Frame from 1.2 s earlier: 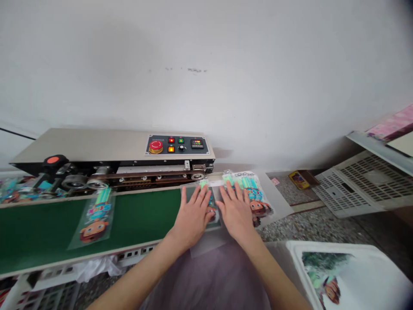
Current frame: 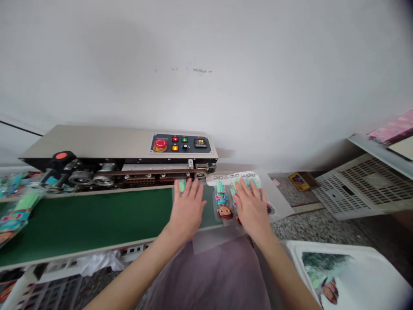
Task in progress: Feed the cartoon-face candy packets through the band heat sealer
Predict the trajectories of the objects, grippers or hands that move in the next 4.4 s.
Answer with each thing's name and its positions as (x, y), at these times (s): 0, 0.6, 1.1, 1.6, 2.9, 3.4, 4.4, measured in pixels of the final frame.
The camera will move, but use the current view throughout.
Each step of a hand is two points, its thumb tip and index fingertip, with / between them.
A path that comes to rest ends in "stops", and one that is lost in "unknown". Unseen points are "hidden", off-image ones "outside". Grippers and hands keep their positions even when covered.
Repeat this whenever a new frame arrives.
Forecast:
cartoon-face candy packet: (183, 200) (89, 214) hidden hidden hidden hidden hidden
cartoon-face candy packet: (223, 200) (190, 200) (117, 210) (117, 210) hidden hidden hidden
cartoon-face candy packet: hidden (221, 199) (204, 201) (138, 207) hidden hidden hidden
cartoon-face candy packet: hidden hidden (224, 205) (224, 209) (168, 202) (168, 202) hidden
cartoon-face candy packet: hidden hidden hidden hidden (214, 200) (213, 200) (153, 206)
cartoon-face candy packet: hidden hidden hidden hidden hidden (225, 204) (213, 202)
left hand: (206, 199)/(205, 187) (209, 203)/(206, 189) (208, 207)/(208, 192) (232, 224)/(231, 204) (214, 206)/(215, 191) (219, 210)/(219, 193) (216, 210)/(221, 196)
right hand: (234, 195)/(232, 184) (223, 197)/(223, 185) (223, 199)/(225, 185) (232, 199)/(232, 187) (222, 203)/(220, 190) (227, 187)/(217, 180) (227, 196)/(226, 187)

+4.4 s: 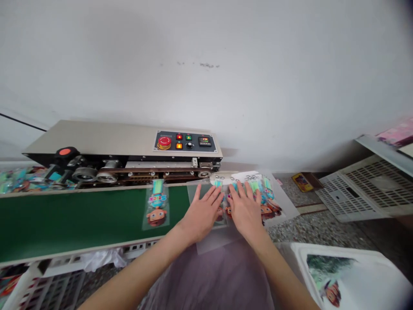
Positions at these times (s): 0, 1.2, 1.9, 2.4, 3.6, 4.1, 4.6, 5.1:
cartoon-face candy packet: (219, 202) (73, 212) hidden hidden hidden hidden hidden hidden
cartoon-face candy packet: hidden (182, 198) (72, 212) hidden hidden hidden hidden hidden
cartoon-face candy packet: hidden (222, 207) (214, 199) (156, 203) hidden hidden hidden hidden
cartoon-face candy packet: hidden hidden hidden (229, 202) (123, 206) (123, 206) hidden hidden
cartoon-face candy packet: hidden hidden hidden hidden (213, 198) (154, 203) (154, 203) hidden
cartoon-face candy packet: hidden hidden hidden hidden (240, 195) (228, 201) (227, 202) (220, 199)
left hand: (221, 210)/(226, 195) (207, 205)/(203, 190) (217, 216)/(221, 198) (234, 220)/(232, 200) (218, 209)/(220, 194) (236, 213)/(235, 194) (233, 215)/(232, 197) (227, 210)/(226, 192)
right hand: (232, 196)/(231, 186) (228, 197)/(234, 186) (223, 201)/(231, 188) (237, 198)/(234, 187) (235, 198)/(242, 186) (243, 197)/(239, 186) (231, 184)/(220, 181) (240, 199)/(237, 187)

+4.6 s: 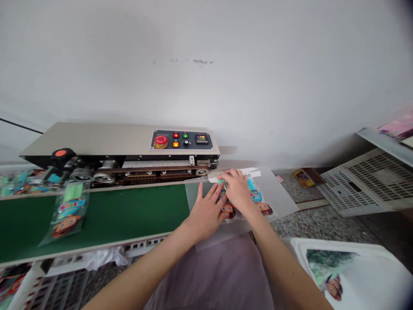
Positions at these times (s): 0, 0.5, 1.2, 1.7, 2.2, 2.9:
cartoon-face candy packet: (225, 199) (218, 197) (138, 204) (138, 204) hidden hidden
cartoon-face candy packet: (235, 197) (232, 197) (216, 195) (160, 203) (160, 203) hidden
cartoon-face candy packet: hidden (246, 195) (235, 194) (224, 197) stops
cartoon-face candy packet: hidden (255, 195) (242, 194) (238, 196) (241, 199) (240, 205)
left hand: (231, 212)/(230, 194) (225, 207)/(224, 190) (224, 208)/(224, 192) (236, 208)/(233, 191) (222, 204)/(229, 191) (229, 205)/(227, 189)
right hand: (228, 182)/(217, 178) (238, 196)/(235, 184) (225, 197)/(232, 184) (240, 198)/(235, 188) (235, 200)/(229, 189) (239, 201)/(237, 189)

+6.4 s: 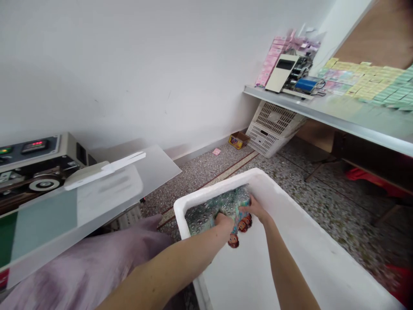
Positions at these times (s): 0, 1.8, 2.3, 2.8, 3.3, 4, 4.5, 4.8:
bunch of candy packets: (243, 220) (244, 224) (248, 218) (249, 211) (151, 197) (112, 185) (109, 189) (104, 190)
cartoon-face candy packet: hidden hidden hidden hidden hidden (75, 197) (70, 204) (61, 206)
right hand: (240, 207)/(242, 194) (243, 213)/(241, 211) (247, 213)/(242, 214) (252, 200)/(247, 200) (160, 176)/(172, 170) (109, 172)/(130, 161) (113, 175)/(127, 150) (107, 184)/(114, 167)

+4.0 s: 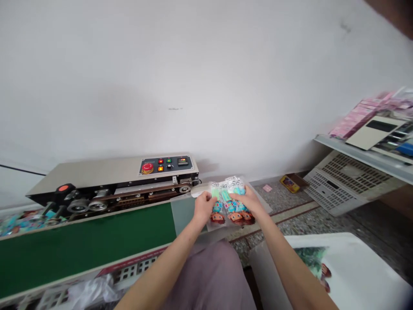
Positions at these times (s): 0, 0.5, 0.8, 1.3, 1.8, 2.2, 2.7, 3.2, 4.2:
bunch of candy packets: (231, 204) (224, 205) (219, 204) (223, 206) (224, 205) (232, 204) (230, 205) (232, 203) (228, 204)
cartoon-face candy packet: (217, 207) (208, 209) (203, 209) (190, 209) (134, 221) (134, 221) (134, 221) hidden hidden
cartoon-face candy packet: hidden hidden hidden (207, 210) (207, 210) (205, 212) (192, 213) (137, 225) hidden
cartoon-face candy packet: hidden hidden hidden hidden hidden (221, 208) (210, 208) (206, 210) (188, 213)
left hand: (218, 197)/(212, 202) (207, 207)/(211, 197) (208, 217)/(209, 201) (197, 216)/(196, 203) (190, 222)/(197, 210) (208, 219)/(210, 205) (195, 220)/(194, 206) (215, 222)/(214, 205) (193, 221)/(193, 207)
right hand: (231, 194)/(237, 187) (224, 195)/(237, 177) (218, 200)/(222, 187) (216, 200)/(221, 188) (216, 207)/(217, 198) (222, 204)/(223, 195) (209, 208)/(210, 197) (216, 202)/(210, 195) (213, 211)/(213, 200)

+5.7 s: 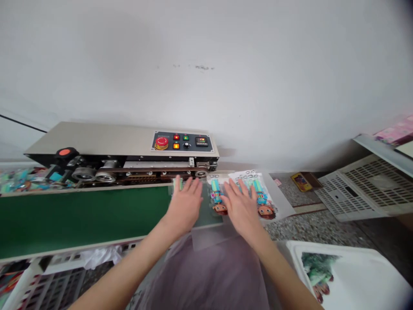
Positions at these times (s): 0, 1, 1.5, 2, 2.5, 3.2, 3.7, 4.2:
bunch of candy packets: (254, 197) (253, 195) (248, 195) (246, 195) (247, 196) (252, 193) (247, 194) (249, 195)
cartoon-face candy packet: (181, 196) (128, 204) (128, 204) hidden hidden hidden hidden hidden
cartoon-face candy packet: (217, 197) (216, 199) (160, 200) (160, 200) hidden hidden hidden hidden
cartoon-face candy packet: hidden hidden (225, 197) (205, 200) (140, 205) (140, 205) hidden hidden
cartoon-face candy packet: hidden hidden hidden hidden (217, 197) (216, 200) (202, 200) (134, 204)
left hand: (202, 197)/(203, 186) (224, 210)/(224, 194) (227, 204)/(225, 190) (211, 209)/(212, 193) (202, 208)/(209, 197) (222, 211)/(221, 193) (210, 208)/(207, 191) (223, 209)/(223, 193)
right hand: (224, 195)/(224, 184) (235, 199)/(237, 185) (239, 195)/(237, 183) (215, 196)/(218, 184) (219, 198)/(221, 187) (224, 184)/(214, 178) (224, 199)/(223, 187) (228, 199)/(228, 187)

